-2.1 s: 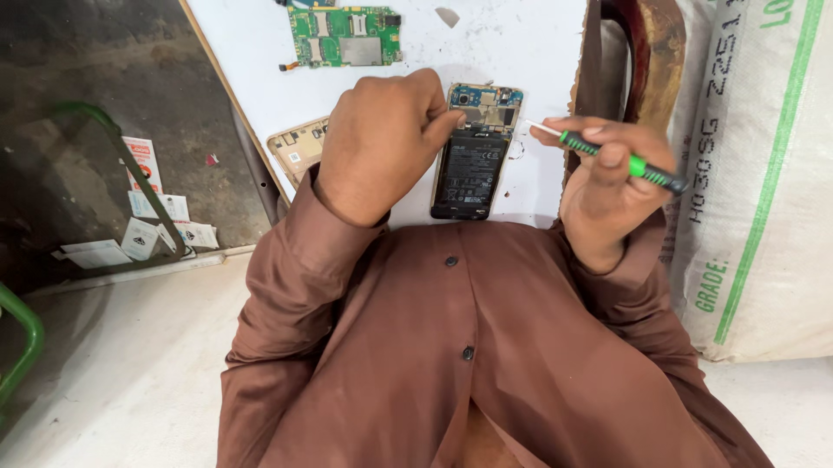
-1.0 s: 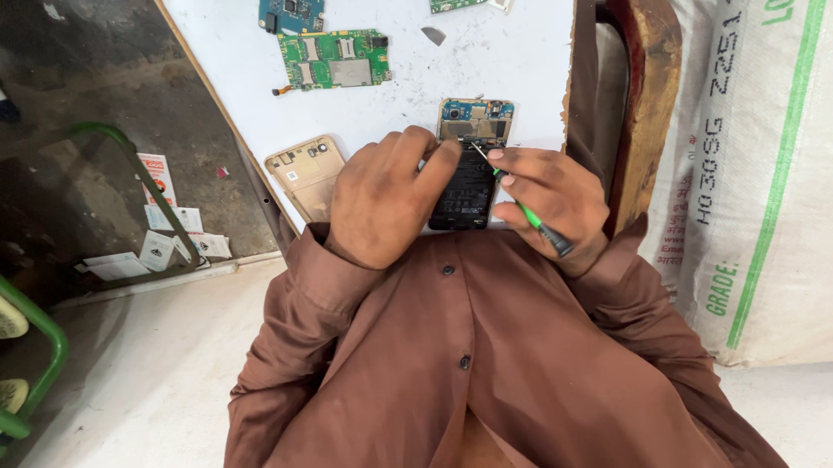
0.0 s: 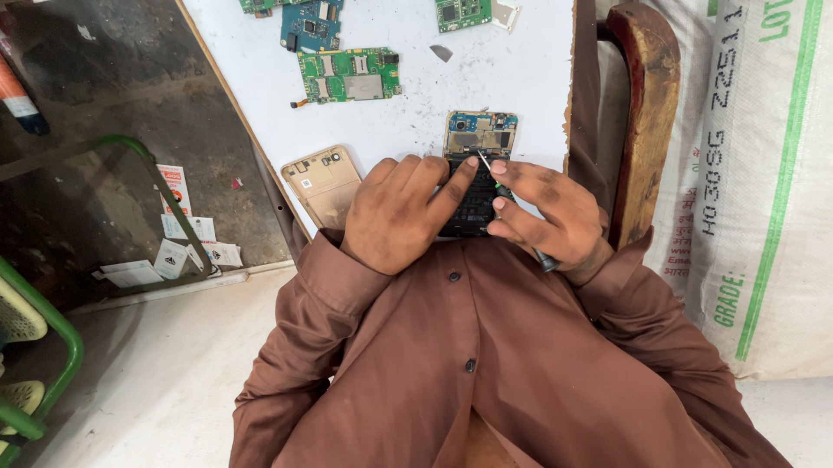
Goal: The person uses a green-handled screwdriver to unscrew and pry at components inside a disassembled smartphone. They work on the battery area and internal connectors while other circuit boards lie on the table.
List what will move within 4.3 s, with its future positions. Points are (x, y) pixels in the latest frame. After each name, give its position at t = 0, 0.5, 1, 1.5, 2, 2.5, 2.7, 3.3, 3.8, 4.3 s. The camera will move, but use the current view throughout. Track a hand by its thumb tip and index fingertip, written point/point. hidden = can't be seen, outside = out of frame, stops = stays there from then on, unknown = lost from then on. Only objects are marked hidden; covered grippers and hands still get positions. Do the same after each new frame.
green and black screwdriver: (514, 208) (527, 209) (528, 209) (540, 204) (538, 205) (552, 203) stops
opened smartphone with black battery: (474, 174) (480, 174) (478, 175) (487, 176) (486, 178) (502, 175) stops
left hand: (446, 196)/(471, 153) (452, 195)/(477, 151) (455, 194)/(476, 157) (477, 190)/(483, 156) (480, 191)/(481, 157) (498, 191)/(497, 153) stops
right hand: (482, 229)/(499, 201) (496, 226)/(513, 195) (500, 224)/(515, 194) (512, 219)/(526, 190) (508, 221)/(522, 192) (520, 223)/(536, 190) stops

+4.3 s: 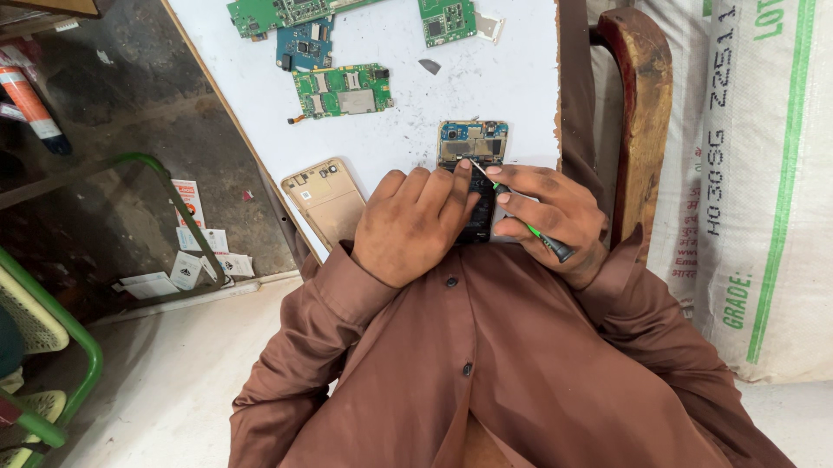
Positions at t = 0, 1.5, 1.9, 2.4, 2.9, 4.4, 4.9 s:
green and black screwdriver: (518, 208) (511, 216) (503, 214) (489, 212) (475, 211) (487, 214) (489, 214)
opened smartphone with black battery: (469, 182) (462, 185) (457, 181) (444, 183) (433, 182) stops
left hand: (469, 199)/(465, 163) (463, 202)/(454, 168) (432, 178)/(422, 159) (419, 174)/(402, 157) (408, 171)/(386, 155) (400, 201)/(426, 150) (407, 200)/(430, 153)
right hand: (487, 229)/(501, 195) (478, 225)/(493, 204) (470, 222)/(486, 201) (458, 221)/(473, 200) (446, 214)/(462, 198) (456, 211)/(472, 196) (461, 206)/(474, 195)

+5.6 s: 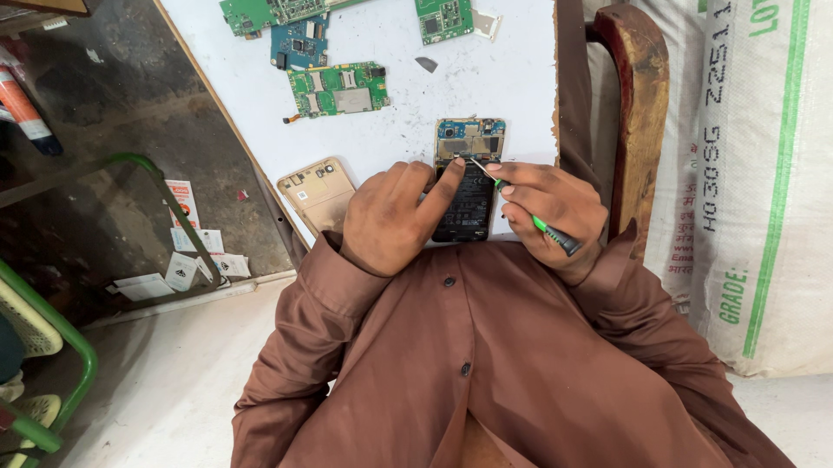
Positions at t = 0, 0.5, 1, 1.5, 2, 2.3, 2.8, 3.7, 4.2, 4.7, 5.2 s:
green and black screwdriver: (523, 205) (529, 198) (538, 191) (539, 197) (519, 212) (516, 214) (520, 212) (516, 209) (519, 210) (519, 213) (523, 206)
left hand: (435, 201)/(459, 159) (436, 200)/(462, 156) (437, 200)/(465, 158) (441, 202)/(469, 159) (446, 198)/(469, 159) (459, 185)/(466, 162) (459, 193)/(472, 159) stops
right hand: (499, 197)/(509, 191) (507, 195)/(511, 184) (518, 181)/(518, 176) (520, 192)/(523, 183) (491, 210)/(506, 195) (486, 208)/(503, 194) (491, 208)/(506, 192) (493, 202)/(505, 189) (492, 204)/(504, 193) (490, 219)/(506, 195) (496, 210)/(509, 187)

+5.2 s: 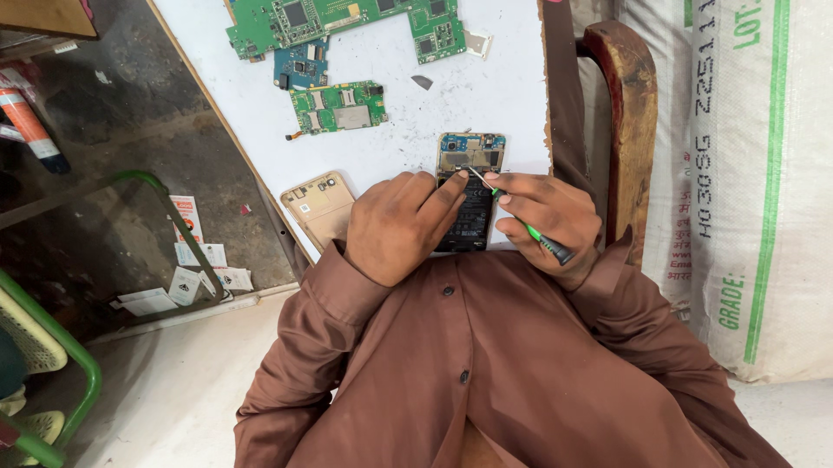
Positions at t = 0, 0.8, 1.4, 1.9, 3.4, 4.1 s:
green and black screwdriver: (518, 214) (510, 224) (518, 215) (512, 222) (515, 226) (559, 192)
left hand: (457, 207)/(463, 173) (456, 202)/(462, 172) (457, 203)/(463, 172) (456, 211)/(462, 179) (461, 211)/(467, 173) (459, 203)/(430, 177)
right hand: (493, 219)/(505, 197) (480, 223)/(498, 206) (493, 214)/(505, 197) (486, 220)/(500, 206) (486, 220)/(500, 206) (548, 222)/(546, 172)

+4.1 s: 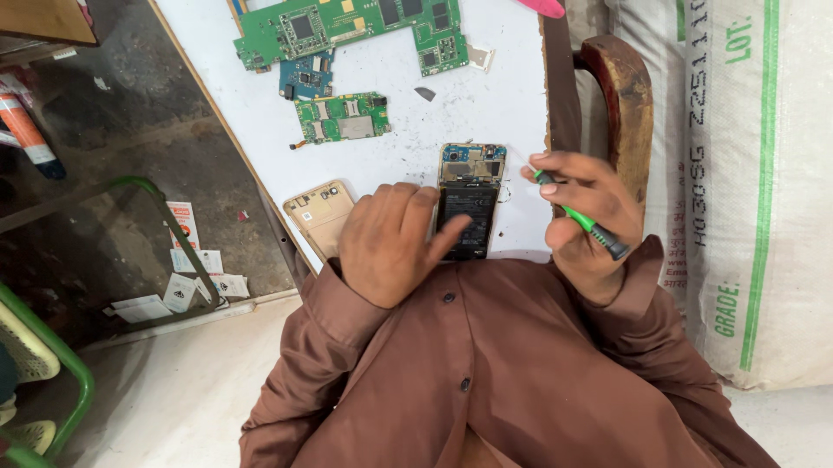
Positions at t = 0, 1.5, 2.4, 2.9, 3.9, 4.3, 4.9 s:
green and black screwdriver: (568, 209) (551, 166) (532, 221) (532, 217) (527, 220) (520, 222) (516, 222)
opened smartphone with black battery: (467, 202) (444, 172) (454, 174) (456, 168) stops
left hand: (463, 218)/(434, 192) (458, 200)/(471, 168) (461, 208)/(470, 170) (472, 198)/(479, 162) (471, 200)/(480, 155) stops
right hand: (557, 241)/(553, 189) (511, 190)/(520, 164) (524, 216)/(516, 199) (521, 211)/(515, 194) (514, 216)/(506, 199) (506, 220)/(502, 203) (501, 219)/(500, 200)

